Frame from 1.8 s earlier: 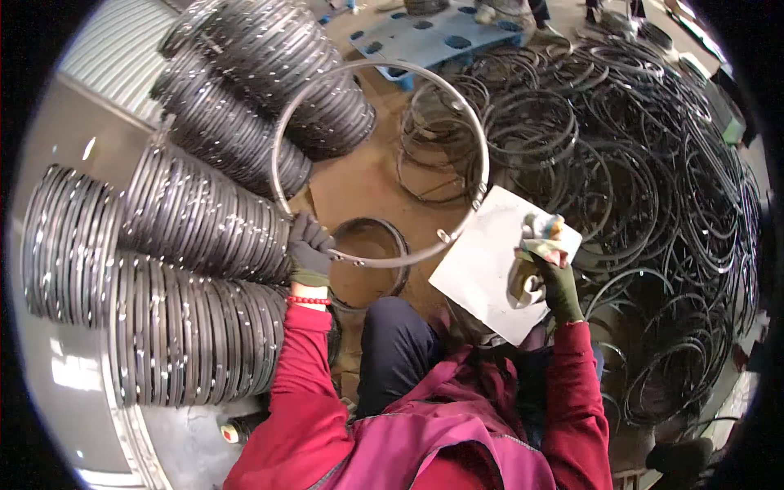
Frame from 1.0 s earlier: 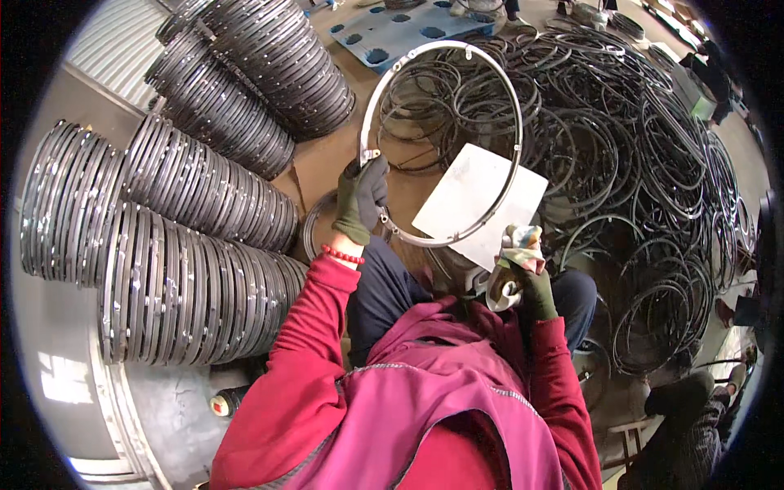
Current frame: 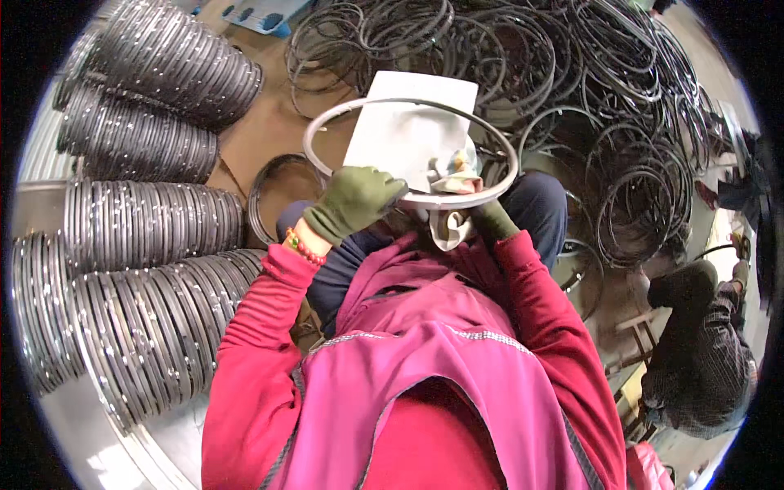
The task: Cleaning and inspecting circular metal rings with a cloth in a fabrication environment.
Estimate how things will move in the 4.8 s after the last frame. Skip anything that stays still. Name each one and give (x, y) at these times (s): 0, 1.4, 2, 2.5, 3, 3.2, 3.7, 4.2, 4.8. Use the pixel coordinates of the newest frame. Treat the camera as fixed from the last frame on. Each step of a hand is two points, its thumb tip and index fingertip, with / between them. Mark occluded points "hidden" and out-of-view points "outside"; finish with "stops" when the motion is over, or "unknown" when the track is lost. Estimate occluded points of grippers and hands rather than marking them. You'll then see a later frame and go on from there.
silver metal ring with tabs: (410, 152) (388, 186) (386, 186) (384, 169) (379, 114) (375, 121) (389, 131) (376, 124) (396, 137)
white cloth with colored stripes: (454, 194) (412, 245) (417, 241) (418, 233) (469, 166) (530, 51) (318, 89) (359, 78) (330, 105)
left hand: (394, 197)/(395, 188) (371, 261)/(375, 255) (379, 257)/(377, 255) (379, 224)/(376, 219) (340, 115)/(335, 91) (348, 109)/(342, 90) (335, 92)/(326, 78) (318, 108)/(309, 87) (342, 103)/(329, 92)
right hand: (462, 174)/(448, 170) (412, 249)/(406, 243) (421, 250)/(415, 239) (411, 236)/(404, 225) (483, 192)/(477, 170) (548, 77)/(550, 49) (363, 99)/(358, 94) (420, 114)/(400, 76) (375, 117)/(369, 100)

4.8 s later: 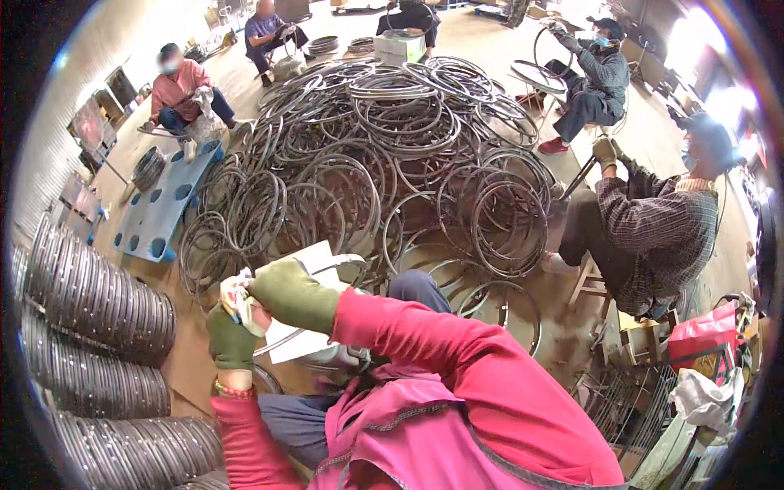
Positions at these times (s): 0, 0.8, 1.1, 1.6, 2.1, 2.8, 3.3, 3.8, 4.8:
silver metal ring with tabs: (298, 306) (271, 318) (278, 318) (277, 316) (278, 316) (269, 321) (288, 313) (276, 314) (293, 308)
white cloth with colored stripes: (244, 301) (313, 290) (230, 322) (233, 322) (246, 315) (279, 279) (256, 301) (350, 187) (360, 268)
left hand: (250, 298)/(239, 292) (218, 325)/(214, 303) (234, 314)/(229, 304) (224, 326)/(214, 310) (229, 320)/(223, 304) (196, 340)/(186, 320) (244, 306)/(230, 285) (230, 316)/(222, 294) (257, 323)/(247, 303)
right hand: (277, 298)/(267, 287) (316, 296)/(299, 280) (284, 308)/(258, 288) (285, 308)/(262, 290) (291, 305)/(276, 288) (303, 279)/(291, 256) (289, 294)/(279, 281) (347, 208)/(341, 199) (352, 260)/(347, 249)

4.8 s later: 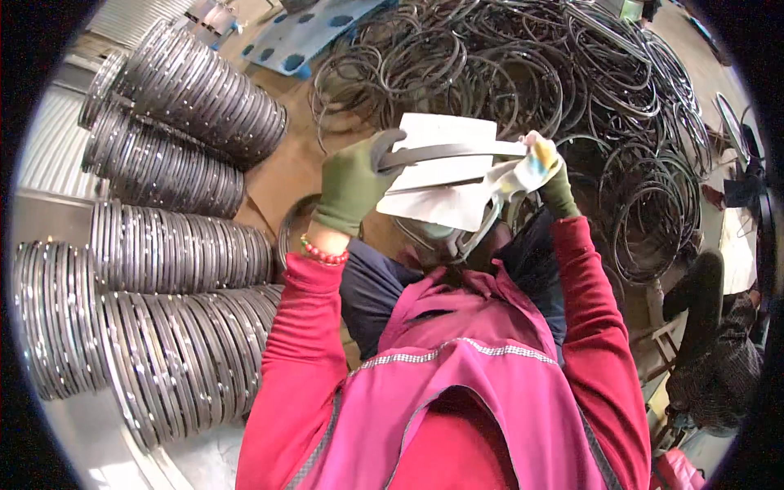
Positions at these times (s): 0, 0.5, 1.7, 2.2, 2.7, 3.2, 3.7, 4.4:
silver metal ring with tabs: (441, 168) (436, 174) (445, 160) (433, 157) (396, 168) (444, 146) (430, 154) (421, 160)
white cloth with colored stripes: (523, 169) (518, 175) (413, 170) (433, 166) (477, 166) (427, 126) (554, 129) (456, 127)
left hand: (400, 164)/(401, 137) (392, 166)/(392, 142) (402, 153)/(409, 132) (398, 155)/(399, 136) (329, 169)/(328, 149) (385, 138)/(377, 90) (370, 145)/(367, 117) (362, 151)/(361, 125)
right hand: (520, 156)/(520, 143) (516, 164)/(518, 147) (455, 170)/(438, 134) (473, 159)/(461, 132) (487, 147)/(479, 134) (467, 120)/(461, 87) (571, 122)/(572, 106) (471, 138)/(462, 98)

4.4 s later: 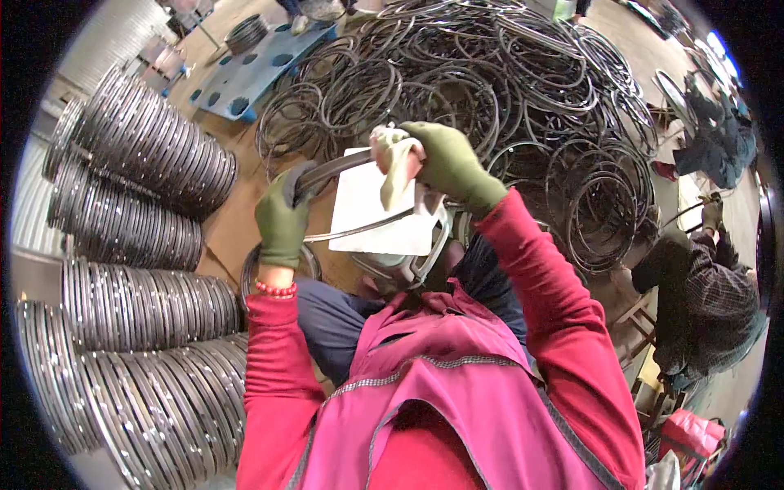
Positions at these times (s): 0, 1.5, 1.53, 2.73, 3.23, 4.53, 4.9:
silver metal ring with tabs: (365, 196) (393, 205) (387, 205) (376, 204) (378, 203) (379, 199) (359, 206)
white cloth with colored stripes: (396, 159) (332, 199) (327, 201) (322, 190) (338, 192) (335, 189) (415, 181)
left hand: (310, 193)/(307, 168) (336, 189)/(336, 171) (331, 190)/(331, 172) (331, 180)/(332, 165) (341, 182)/(340, 169) (325, 187)/(320, 161) (313, 195)/(312, 168)
right hand: (410, 169)/(399, 131) (374, 194)/(351, 159) (375, 194)/(352, 160) (365, 185)/(349, 161) (368, 190)/(351, 160) (361, 170)/(354, 158) (411, 181)/(405, 146)

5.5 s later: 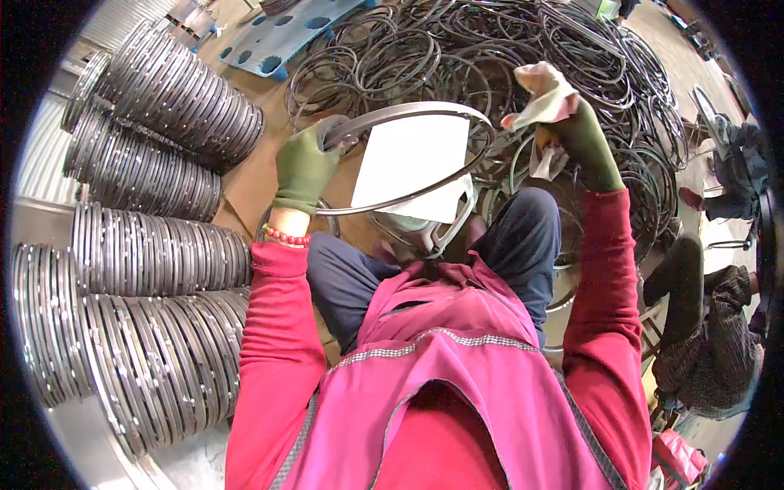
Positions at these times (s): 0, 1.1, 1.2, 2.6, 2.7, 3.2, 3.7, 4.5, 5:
silver metal ring with tabs: (396, 159) (399, 161) (394, 161) (422, 153) (416, 154) (426, 159) (406, 156) (391, 154) (383, 154)
white cloth with colored stripes: (541, 108) (458, 140) (470, 146) (497, 122) (538, 111) (396, 142) (502, 155) (463, 135) (482, 148)
left hand: (346, 142)/(341, 121) (355, 141)/(357, 122) (342, 148)/(343, 126) (401, 131)/(396, 104) (388, 131)/(382, 110) (385, 137)/(380, 124) (330, 150)/(341, 126) (325, 147)/(335, 119) (305, 152)/(311, 125)
right hand: (538, 111)/(533, 81) (465, 142)/(455, 99) (475, 143)/(470, 110) (498, 126)/(488, 94) (532, 111)/(525, 93) (422, 135)/(416, 115) (486, 155)/(478, 129) (472, 143)/(467, 111) (473, 154)/(473, 133)

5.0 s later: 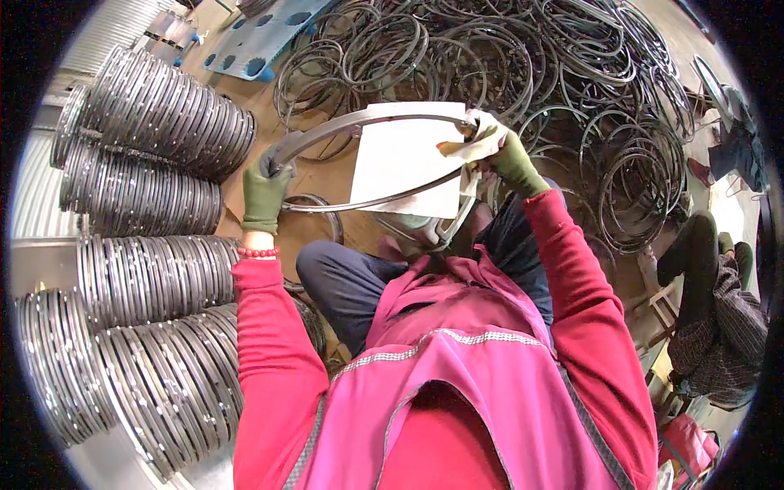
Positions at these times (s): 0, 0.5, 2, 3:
silver metal ring with tabs: (371, 159) (397, 155) (384, 173) (267, 134)
white cloth with colored stripes: (478, 140) (461, 122) (481, 134) (399, 172)
left hand: (290, 167)/(292, 138) (361, 149)/(352, 92) (347, 160)/(344, 140) (346, 198)/(360, 194)
right hand: (468, 147)/(467, 124) (473, 125)/(465, 84) (473, 119)/(448, 93) (349, 182)/(376, 107)

